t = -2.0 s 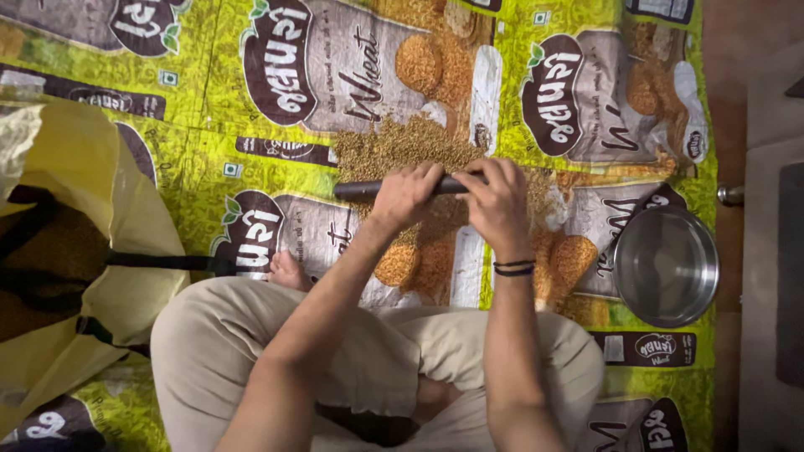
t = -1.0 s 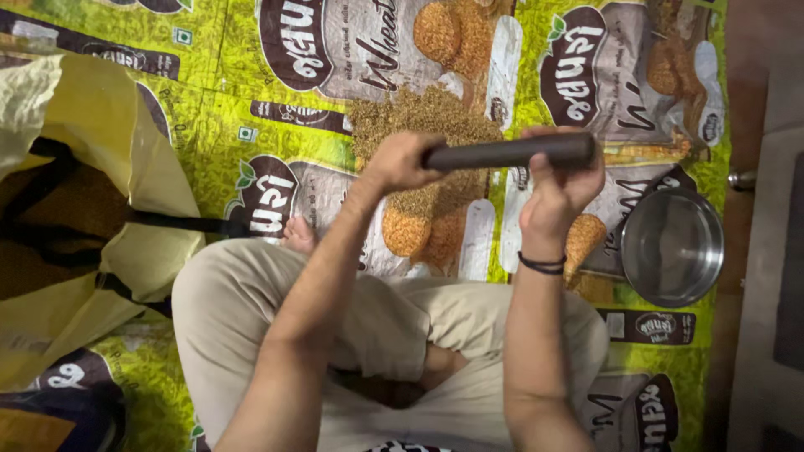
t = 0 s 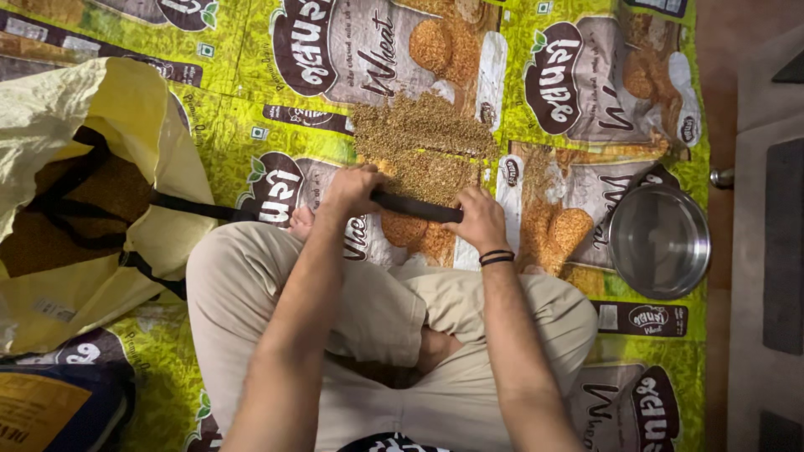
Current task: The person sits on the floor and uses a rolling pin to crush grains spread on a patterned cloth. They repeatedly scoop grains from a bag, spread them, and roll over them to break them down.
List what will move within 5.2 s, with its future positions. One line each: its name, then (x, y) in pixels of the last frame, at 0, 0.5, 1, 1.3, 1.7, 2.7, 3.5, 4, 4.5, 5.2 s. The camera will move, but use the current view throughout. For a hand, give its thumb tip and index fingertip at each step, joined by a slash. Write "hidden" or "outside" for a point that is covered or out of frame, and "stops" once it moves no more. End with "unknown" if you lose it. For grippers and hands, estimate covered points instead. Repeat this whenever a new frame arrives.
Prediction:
dark rolling pin: (412, 207) (406, 199) (410, 175) (408, 190) (409, 188) (412, 189) (415, 154) (415, 172) (409, 177) (407, 194)
left hand: (381, 207)/(385, 189) (390, 162)/(387, 136) (389, 116)/(391, 103) (387, 160)/(381, 138) (386, 164)/(379, 139) (384, 176)/(383, 146) (376, 150)/(387, 139) (384, 147)/(381, 115) (387, 162)/(374, 129) (407, 208)/(375, 165)
right hand: (443, 226)/(457, 209) (442, 173)/(446, 189) (449, 123)/(451, 143) (439, 163)/(445, 177) (440, 164)/(446, 181) (439, 176)/(448, 184) (447, 170)/(449, 152) (444, 161)/(451, 168) (439, 176)/(440, 168) (411, 220)/(446, 182)

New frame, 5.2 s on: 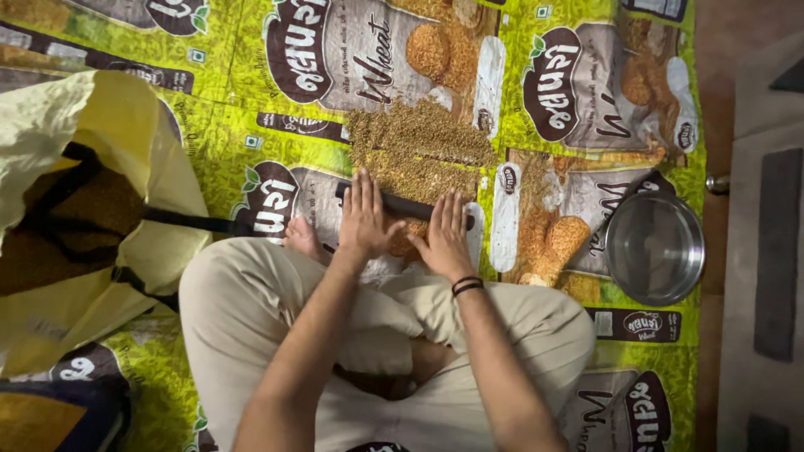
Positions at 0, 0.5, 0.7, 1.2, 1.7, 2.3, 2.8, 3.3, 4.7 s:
dark rolling pin: (404, 206) (408, 178) (409, 180) (408, 195) (411, 176) (405, 184) (411, 172) (412, 181) (417, 172)
left hand: (405, 222)/(372, 177) (403, 156)/(393, 124) (403, 165)/(391, 131) (381, 173)/(366, 139) (383, 133)/(365, 100) (385, 159)/(365, 120) (397, 127)/(384, 92) (392, 160)/(376, 121) (407, 132)/(389, 106)
right hand: (409, 233)/(444, 194) (419, 154)/(436, 124) (419, 165)/(436, 137) (445, 182)/(470, 155) (456, 137)/(466, 128) (437, 163)/(445, 179) (445, 121)/(449, 132) (440, 163)/(447, 176) (445, 141)/(449, 152)

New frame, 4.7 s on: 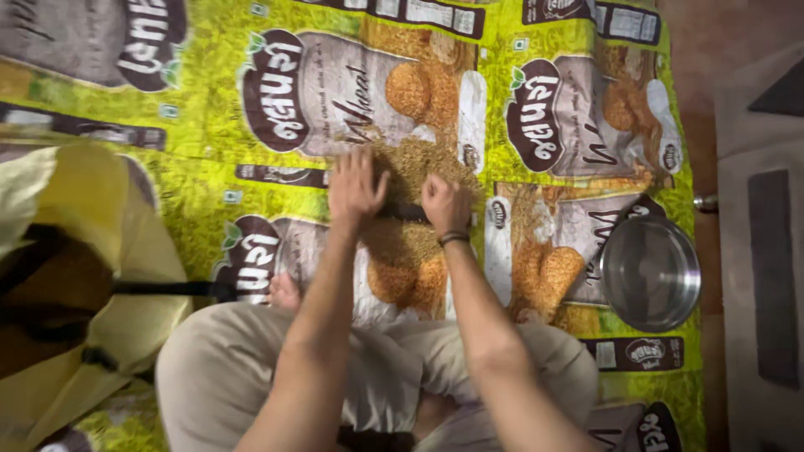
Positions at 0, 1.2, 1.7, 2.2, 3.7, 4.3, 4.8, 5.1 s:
dark rolling pin: (400, 211) (396, 201) (396, 228) (396, 244) (394, 241) (395, 216) (396, 234) (397, 220)
left hand: (386, 172)/(366, 146) (379, 168)/(379, 131) (386, 216)/(374, 185) (371, 233)/(364, 208) (383, 219)/(369, 202) (383, 164)/(374, 161) (387, 207)/(377, 203) (380, 176)/(377, 175)
right hand: (426, 178)/(431, 189) (423, 160)/(424, 170) (419, 210)/(425, 218) (434, 225)/(438, 233) (413, 221)/(419, 234) (412, 167)/(416, 178) (413, 208)/(421, 222) (418, 184)/(418, 194)

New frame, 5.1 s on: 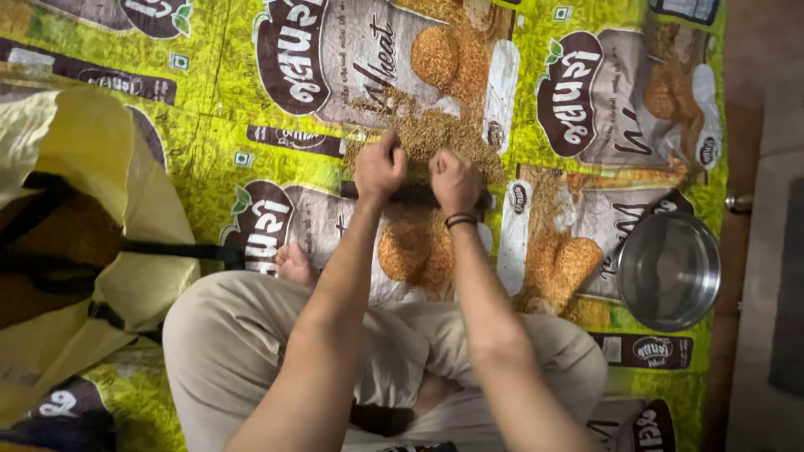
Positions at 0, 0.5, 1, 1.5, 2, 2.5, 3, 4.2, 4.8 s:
dark rolling pin: (415, 195) (413, 209) (417, 186) (417, 210) (417, 190) (421, 213) (422, 210) (334, 168) (298, 140)
left hand: (401, 147)/(397, 145) (405, 187)/(402, 181) (405, 132)/(405, 129) (402, 180)/(402, 181) (411, 134)/(411, 135) (391, 177)/(391, 175) (455, 233)/(449, 196) (358, 140)/(344, 134) (319, 112)/(303, 120)
right hand: (440, 158)/(439, 169) (436, 186)/(444, 201) (440, 142)/(444, 156) (442, 186)/(449, 203) (441, 150)/(441, 162) (458, 202)/(469, 197) (474, 220)/(474, 202) (356, 220)/(360, 196) (308, 191)/(317, 169)

